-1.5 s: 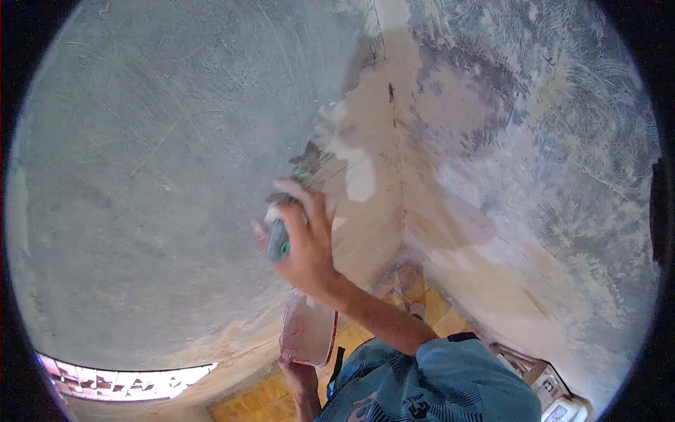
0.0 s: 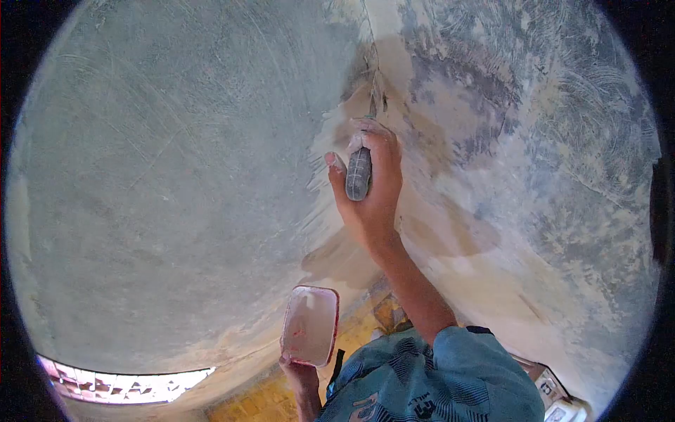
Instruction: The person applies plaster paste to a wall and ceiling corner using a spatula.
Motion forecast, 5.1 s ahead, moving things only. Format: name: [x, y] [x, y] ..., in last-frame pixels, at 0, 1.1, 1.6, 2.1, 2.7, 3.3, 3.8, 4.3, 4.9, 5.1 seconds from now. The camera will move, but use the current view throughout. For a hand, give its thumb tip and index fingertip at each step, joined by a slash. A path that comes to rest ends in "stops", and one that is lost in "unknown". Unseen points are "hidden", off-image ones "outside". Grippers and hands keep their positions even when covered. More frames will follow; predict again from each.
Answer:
putty spatula with gray-green handle: [367, 133] [329, 153] [358, 144] [310, 193] [305, 192] [358, 129] [327, 187] [341, 167] [367, 148] [372, 129]
red plastic tub of plaster: [310, 326] [308, 324] [308, 325] [309, 329] [308, 328] [310, 321] [309, 324] [309, 313] stops
left hand: [284, 353]/[290, 334] [285, 351]/[289, 330] [286, 352]/[288, 331] [287, 347]/[291, 327] [284, 350]/[291, 329] [284, 347]/[291, 327] [284, 346]/[291, 327] [282, 338]/[290, 322] stops
right hand: [336, 159]/[357, 139] [293, 186]/[310, 165] [317, 174]/[338, 153] [275, 239]/[288, 213] [272, 241]/[285, 215] [317, 167]/[340, 136] [293, 238]/[311, 209] [309, 206]/[327, 182] [326, 186]/[350, 156] [337, 165]/[360, 140]

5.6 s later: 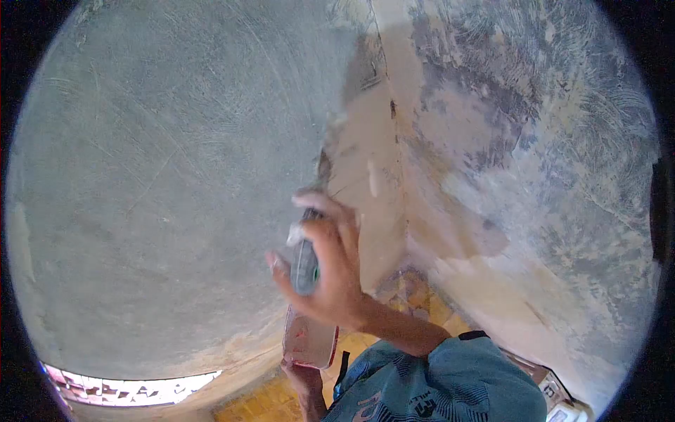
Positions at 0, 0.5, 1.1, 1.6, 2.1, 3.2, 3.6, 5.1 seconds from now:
putty spatula with gray-green handle: [315, 206] [371, 131] [292, 193] [361, 307] [346, 391] [395, 325] [319, 311] [298, 338]
red plastic tub of plaster: [311, 333] [314, 328] [310, 332] [312, 320] [288, 342] [296, 335] [290, 341] [313, 344]
left hand: [287, 355]/[294, 336] [287, 356]/[295, 336] [286, 351]/[292, 330] [277, 345]/[288, 319] [260, 370]/[263, 331] [281, 365]/[267, 331] [279, 370]/[263, 330] [305, 366]/[287, 326]
right hand: [283, 258]/[298, 232] [327, 177]/[354, 146] [258, 251]/[268, 227] [415, 328]/[393, 291] [373, 417]/[357, 412] [428, 330]/[416, 311] [308, 305]/[309, 279] [281, 328]/[291, 313]

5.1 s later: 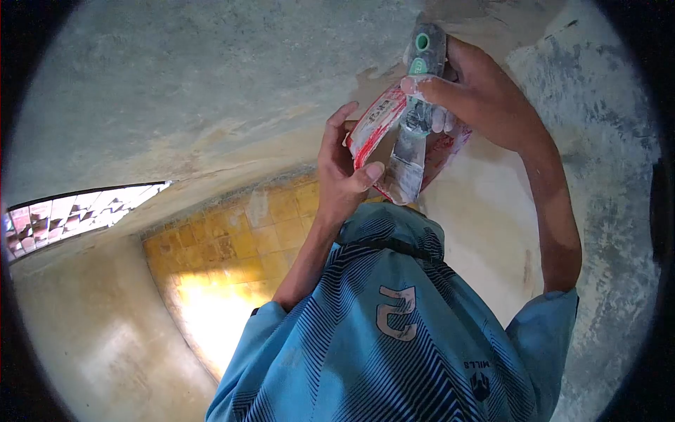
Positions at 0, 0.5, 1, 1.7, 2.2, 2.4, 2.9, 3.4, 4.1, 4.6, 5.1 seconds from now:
putty spatula with gray-green handle: [417, 116] [439, 117] [445, 126] [439, 132] [474, 129] [525, 128] [579, 114] [607, 73] [533, 53] [486, 36] [513, 25]
red plastic tub of plaster: [401, 142] [397, 128] [412, 138] [419, 154] [409, 129] [405, 122] [364, 133] [366, 143] [332, 164] [287, 175] [296, 177]
left hand: [386, 167]/[355, 106] [379, 177]/[335, 109] [396, 178]/[359, 110] [393, 171]/[372, 119] [379, 157]/[354, 111] [365, 161]/[342, 105] [325, 158]/[329, 132] [327, 167]/[332, 142] [295, 189]/[301, 161] [249, 198]/[255, 181] [260, 200]/[264, 177]
right hand: [416, 83]/[421, 78] [447, 81]/[452, 76] [448, 96]/[456, 74] [448, 96]/[447, 89] [506, 89]/[491, 84] [559, 108]/[542, 99] [599, 164]/[592, 140] [610, 107]/[613, 100] [502, 66]/[529, 63] [438, 39]/[466, 42] [463, 22]/[494, 25]

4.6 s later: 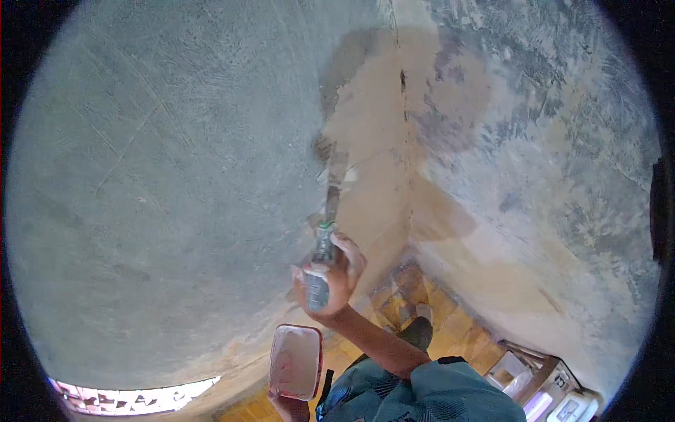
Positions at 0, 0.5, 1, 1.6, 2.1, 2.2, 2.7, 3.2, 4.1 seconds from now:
putty spatula with gray-green handle: [327, 224] [343, 183] [353, 169] [352, 166] [371, 193] [386, 175] [338, 195] [363, 160] [307, 205]
right hand: [297, 263]/[308, 259] [307, 226]/[322, 212] [309, 209]/[334, 192] [306, 216]/[330, 198] [327, 240]/[348, 221] [346, 217]/[370, 196] [298, 237]/[317, 220] [317, 204]/[342, 183] [266, 259]/[289, 236]

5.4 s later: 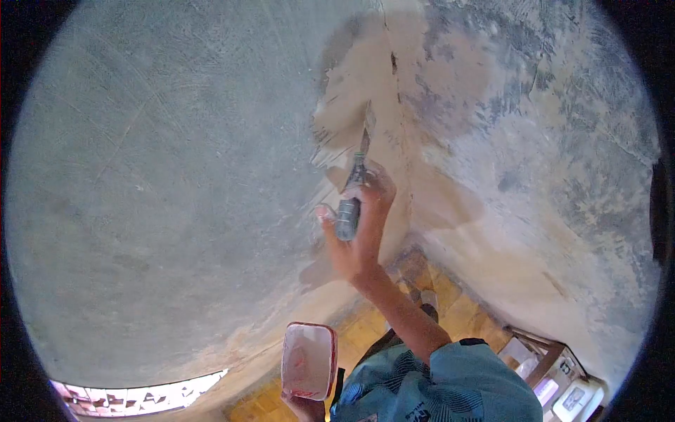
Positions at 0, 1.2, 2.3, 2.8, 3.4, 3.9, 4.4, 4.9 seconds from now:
putty spatula with gray-green handle: [359, 162] [362, 342] [416, 292] [406, 253] [391, 265] [377, 282] [369, 288] [389, 280]
red plastic tub of plaster: [309, 362] [315, 327] [304, 314] [331, 310] [349, 306] [348, 303] [361, 304] [352, 296]
left hand: [282, 389]/[290, 369] [281, 351]/[294, 312] [283, 348]/[272, 301] [314, 348]/[290, 292] [345, 335]/[314, 289] [336, 332]/[312, 284] [347, 330]/[323, 284] [328, 334]/[313, 283]
right hand: [322, 209]/[346, 185] [418, 386]/[405, 337] [456, 294]/[446, 274] [401, 226]/[415, 193] [373, 236]/[387, 219] [362, 258]/[373, 233] [354, 264]/[361, 238] [401, 264]/[402, 221]

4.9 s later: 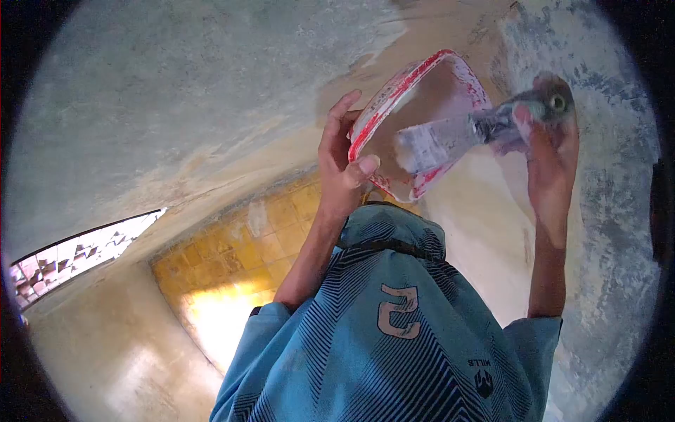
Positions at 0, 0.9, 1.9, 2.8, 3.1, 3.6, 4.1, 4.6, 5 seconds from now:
putty spatula with gray-green handle: [483, 127] [492, 161] [488, 178] [460, 170] [461, 166] [505, 164] [489, 204] [499, 222] [508, 228]
red plastic tub of plaster: [418, 124] [433, 117] [426, 91] [419, 89] [418, 90] [418, 97] [445, 101] [446, 94] [448, 96]
left hand: [377, 160]/[355, 95] [384, 146]/[363, 84] [409, 138]/[348, 76] [409, 140]/[339, 84] [406, 136]/[345, 84] [382, 120]/[353, 83] [394, 93]/[378, 62] [389, 74]/[383, 59] [396, 78]/[384, 63]
right hand: [523, 115]/[526, 82] [547, 164]/[546, 115] [516, 204]/[551, 192] [482, 196]/[494, 187] [491, 183]/[495, 182] [545, 201]/[534, 175] [500, 245]/[506, 242] [509, 261]/[515, 254] [516, 263]/[522, 258]

